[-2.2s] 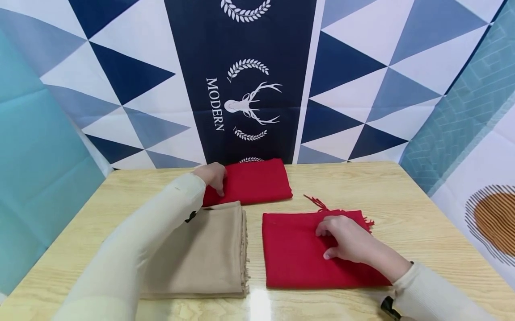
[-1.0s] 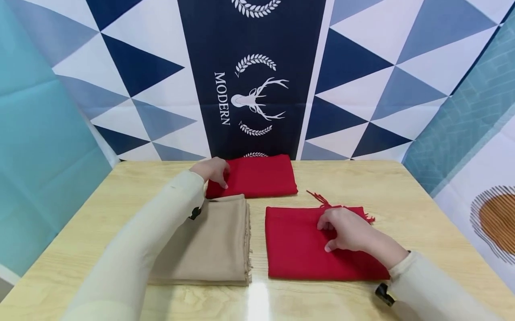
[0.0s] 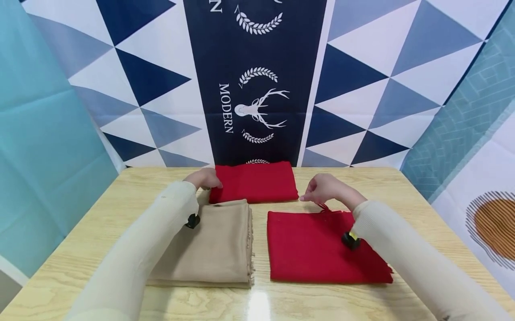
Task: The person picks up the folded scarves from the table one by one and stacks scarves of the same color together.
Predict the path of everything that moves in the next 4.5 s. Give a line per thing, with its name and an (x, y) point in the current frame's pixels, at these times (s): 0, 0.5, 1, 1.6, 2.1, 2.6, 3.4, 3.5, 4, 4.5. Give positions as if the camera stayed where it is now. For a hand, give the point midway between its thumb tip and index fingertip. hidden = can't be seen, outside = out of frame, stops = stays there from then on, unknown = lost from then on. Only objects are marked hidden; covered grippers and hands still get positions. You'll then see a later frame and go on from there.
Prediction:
left hand: (227, 186) (228, 180) (224, 179) (225, 179) (224, 179) (225, 179) (226, 177) (227, 176) (228, 169) (223, 168)
right hand: (313, 200) (307, 186) (306, 178) (299, 174) (297, 173) (295, 174) (297, 172) stops

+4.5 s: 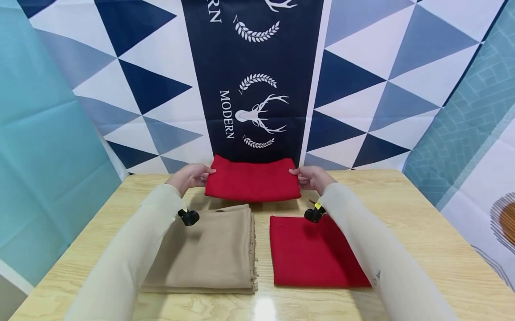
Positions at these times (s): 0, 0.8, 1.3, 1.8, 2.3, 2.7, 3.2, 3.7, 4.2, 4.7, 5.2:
left hand: (224, 172) (221, 171) (219, 171) (219, 172) (218, 173) (217, 173) stops

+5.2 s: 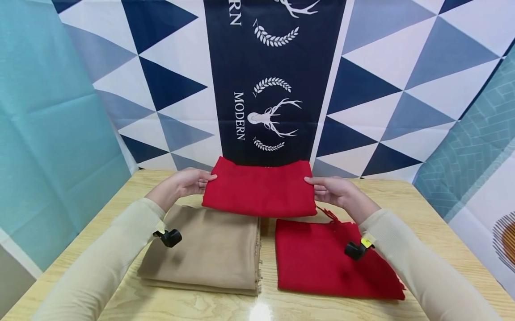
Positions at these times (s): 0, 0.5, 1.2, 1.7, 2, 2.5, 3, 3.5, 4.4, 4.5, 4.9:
folded red scarf: (261, 189) (264, 191) (268, 193) (270, 194) (272, 195) (277, 195) (279, 196) (282, 196) (288, 198) stops
left hand: (226, 176) (228, 177) (231, 177) (233, 176) (235, 179) (239, 180) (241, 179) (244, 178) (249, 181) stops
right hand: (314, 179) (318, 181) (323, 181) (324, 183) (327, 184) (331, 185) (334, 186) (337, 187) (343, 187) stops

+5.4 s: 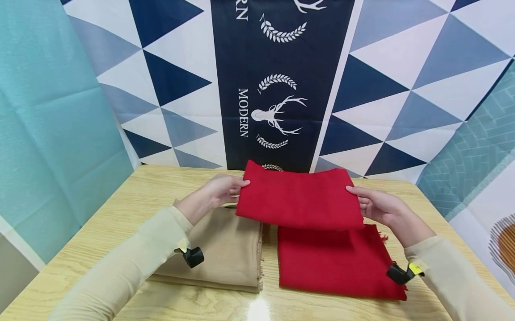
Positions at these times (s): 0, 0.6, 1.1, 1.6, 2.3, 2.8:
folded red scarf: (299, 199) (303, 201) (306, 202) (309, 202) (312, 204) (317, 204)
left hand: (259, 182) (262, 183) (265, 183) (269, 184) (271, 184) (275, 186)
right hand: (355, 188) (360, 189) (363, 191) (367, 191) (372, 192) (376, 193)

